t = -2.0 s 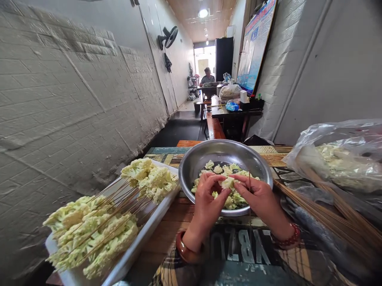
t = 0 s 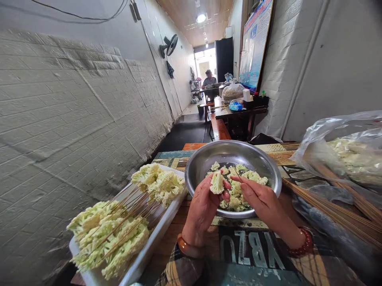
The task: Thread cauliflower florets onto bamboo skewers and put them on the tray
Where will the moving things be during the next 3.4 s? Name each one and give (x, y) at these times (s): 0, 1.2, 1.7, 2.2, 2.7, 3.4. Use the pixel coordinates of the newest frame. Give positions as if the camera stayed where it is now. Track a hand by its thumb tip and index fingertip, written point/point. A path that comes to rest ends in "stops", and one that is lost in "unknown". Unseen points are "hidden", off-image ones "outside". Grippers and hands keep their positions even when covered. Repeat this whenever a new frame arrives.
bamboo skewer: (239, 176) (229, 188) (232, 187) (231, 189) (232, 193) (236, 192)
cauliflower floret: (217, 183) (218, 181) (223, 180) (221, 181) (219, 182) (227, 184)
left hand: (215, 178)/(224, 173) (217, 181)/(217, 171) (223, 184)/(219, 171) unknown
right hand: (242, 185)/(230, 178) (237, 202)/(224, 187) (239, 198)/(227, 185) (238, 201)/(227, 190) (239, 201)/(229, 198) (240, 202)/(233, 197)

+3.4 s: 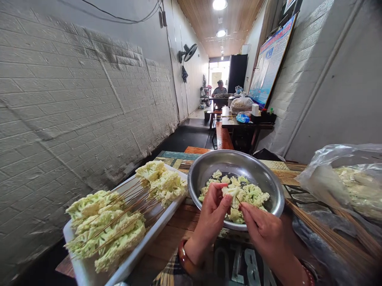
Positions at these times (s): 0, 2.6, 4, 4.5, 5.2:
bamboo skewer: (240, 203) (264, 188) (253, 195) (241, 207) (242, 204)
cauliflower floret: (233, 193) (259, 185) (246, 193) (236, 204) (237, 201)
small cauliflower floret: hidden hidden (219, 184) (226, 190) (224, 188)
left hand: (230, 194)/(228, 190) (221, 205)/(223, 205) (227, 186)/(223, 183) (226, 183)/(221, 181) (229, 187)/(225, 184)
right hand: (244, 213)/(237, 207) (268, 192)/(259, 197) (254, 201)/(247, 205) (245, 211)/(238, 217) (245, 208)/(239, 212)

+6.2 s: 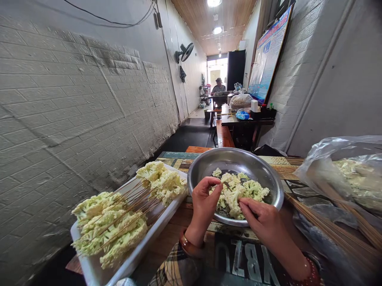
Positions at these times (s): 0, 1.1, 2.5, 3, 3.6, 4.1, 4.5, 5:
bamboo skewer: (239, 200) (238, 201) (254, 185) (251, 187) (251, 186) (247, 193) (238, 199) (236, 201)
cauliflower floret: (234, 197) (234, 198) (248, 181) (247, 184) (246, 183) (242, 190) (233, 196) (231, 199)
small cauliflower floret: (223, 187) (230, 190) (247, 175) (245, 178) (244, 177) (239, 184) (230, 190) (228, 193)
small cauliflower floret: hidden hidden hidden hidden (227, 179) (215, 175) (220, 182) (218, 185)
left hand: (223, 185)/(221, 185) (226, 186)/(227, 187) (229, 189)/(234, 189) (230, 196)/(234, 196) (232, 181)/(231, 177) (223, 176)/(220, 178) (219, 176)/(219, 177) (218, 177)/(217, 178)
right hand: (242, 204)/(234, 206) (239, 205)/(234, 206) (255, 190)/(251, 190) (254, 191)/(248, 192) (255, 191)/(248, 192) (250, 196)/(245, 200) (242, 202)/(237, 206) (240, 204)/(237, 208)

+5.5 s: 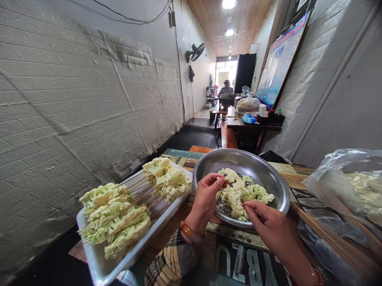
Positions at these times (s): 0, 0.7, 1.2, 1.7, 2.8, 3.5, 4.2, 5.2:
bamboo skewer: (242, 204) (243, 204) (243, 204) (244, 201) (240, 205) (250, 199) (263, 193) (262, 194)
cauliflower floret: (237, 201) (237, 201) (238, 201) (239, 198) (237, 200) (245, 194) (259, 188) (256, 190)
small cauliflower floret: (234, 195) (234, 195) (235, 195) (237, 192) (236, 192) (243, 188) (257, 183) (254, 184)
small cauliflower floret: (224, 185) (226, 187) (228, 187) (231, 185) (233, 183) (242, 182) (257, 179) (252, 180)
left hand: (227, 179)/(224, 179) (227, 181)/(225, 182) (227, 183)/(226, 184) (228, 179)/(230, 181) (233, 184)/(229, 191) (219, 174)/(224, 174) (222, 188)/(224, 189) (232, 174)/(225, 175)
right hand: (248, 207)/(242, 211) (246, 208)/(242, 212) (247, 206)/(243, 210) (248, 205)/(243, 209) (243, 210)/(237, 215) (253, 203)/(248, 208) (265, 196)/(259, 199) (264, 197)/(256, 200)

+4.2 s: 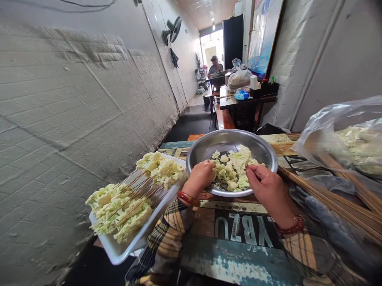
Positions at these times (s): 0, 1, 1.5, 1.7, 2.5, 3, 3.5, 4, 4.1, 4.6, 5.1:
bamboo skewer: (247, 167) (244, 168) (232, 182) (232, 182) (229, 183) stops
cauliflower floret: (242, 163) (239, 166) (227, 181) stops
small cauliflower floret: (241, 159) (237, 161) (223, 175) stops
small cauliflower floret: (239, 155) (235, 157) (221, 170) (221, 171) (219, 172) (219, 172) (221, 170) (219, 172) (218, 172) (219, 171) (220, 169)
cauliflower floret: hidden (215, 156) (206, 162) (204, 162) (203, 162) (204, 161) (205, 162) (205, 165) (204, 165) (205, 167) (209, 168)
left hand: (212, 170)/(215, 171) (212, 156)/(209, 158) (209, 164)/(206, 158) (207, 165)/(205, 159) (201, 164)/(202, 155) (200, 164)/(199, 156) (205, 167)/(203, 157) (204, 168)/(202, 163) (204, 167)/(203, 164) (206, 168)/(205, 167) (208, 168)/(209, 164)
right hand: (247, 170)/(244, 173) (246, 170)/(241, 174) (233, 184)/(233, 191) (232, 185)/(232, 190) stops

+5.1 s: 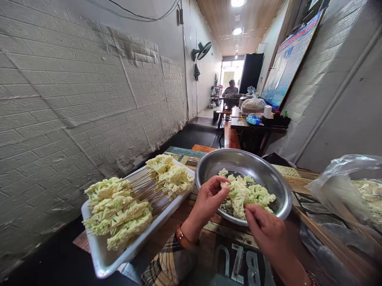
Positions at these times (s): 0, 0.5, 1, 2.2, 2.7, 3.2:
bamboo skewer: (245, 207) (240, 209) (234, 210) hidden (274, 191) (272, 191)
cauliflower floret: (240, 203) (236, 203) (230, 204) hidden (271, 178) (269, 178)
small cauliflower floret: (238, 196) (235, 196) (228, 197) hidden (272, 172) (271, 172)
small cauliflower floret: (237, 190) (234, 190) (227, 191) hidden (272, 167) (272, 167)
cauliflower floret: (229, 186) (225, 186) (217, 184) hidden (266, 162) (266, 162)
left hand: (230, 187)/(228, 182) (231, 190)/(227, 179) (222, 183)/(217, 176) (233, 187)/(235, 194) (229, 182)/(229, 184) (219, 199)/(221, 196)
right hand: (248, 211)/(243, 216) (243, 214)/(238, 214) (239, 219)/(234, 217) unknown

